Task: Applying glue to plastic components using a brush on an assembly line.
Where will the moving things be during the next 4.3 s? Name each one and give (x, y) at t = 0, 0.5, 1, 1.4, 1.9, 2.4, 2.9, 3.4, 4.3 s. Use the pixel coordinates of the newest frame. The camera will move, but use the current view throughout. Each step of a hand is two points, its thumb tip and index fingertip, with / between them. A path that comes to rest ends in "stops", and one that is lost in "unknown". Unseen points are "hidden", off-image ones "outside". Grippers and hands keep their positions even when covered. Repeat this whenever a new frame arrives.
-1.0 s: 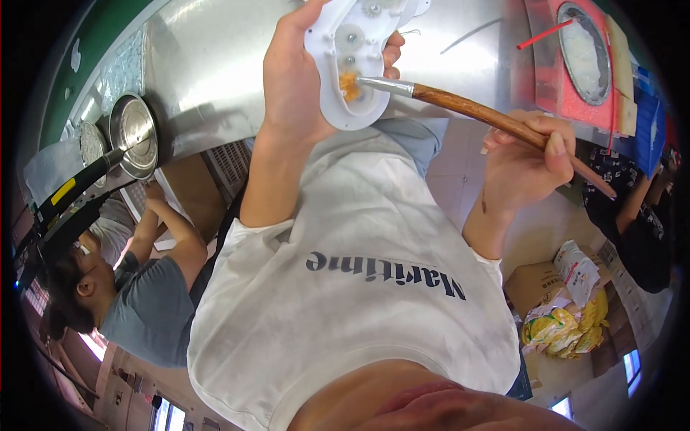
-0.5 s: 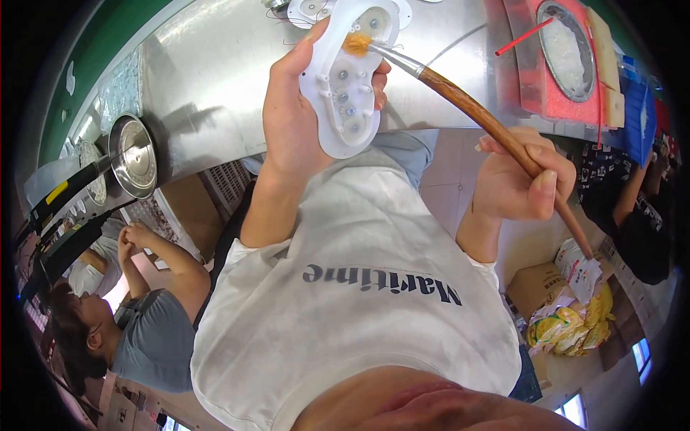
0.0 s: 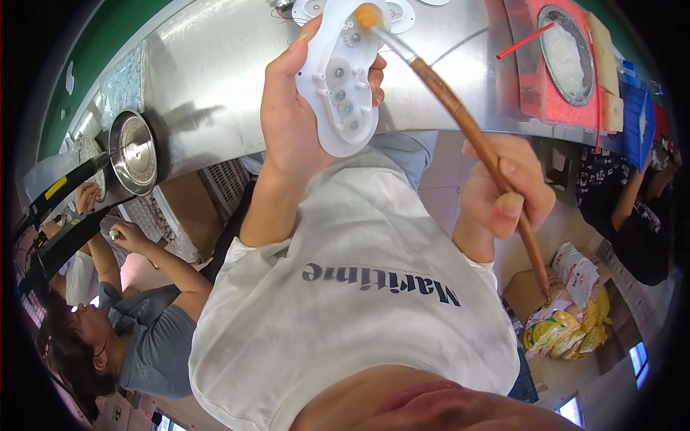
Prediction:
wooden-handled glue brush: (472, 131) (482, 144) (485, 152) (465, 151) (586, 137) (605, 181) (615, 159) (609, 200) (591, 138)
white curved plastic gear housing: (344, 72) (340, 68) (342, 68) (328, 50) outside hidden hidden hidden hidden
white curved plastic gear housing: hidden hidden hidden hidden hidden hidden hidden (437, 10) (417, 58)
left hand: (275, 38)/(370, 10) (289, 43)/(349, 15) (293, 46)/(341, 9) (280, 26)/outside unknown
right hand: (520, 214)/(517, 156) (527, 223)/(520, 167) (504, 210)/(503, 155) (496, 206)/(483, 153) (596, 199)/(585, 169) (608, 235)/(605, 212) (610, 187)/(605, 169) (605, 213)/(599, 192) (575, 134)/(579, 126)

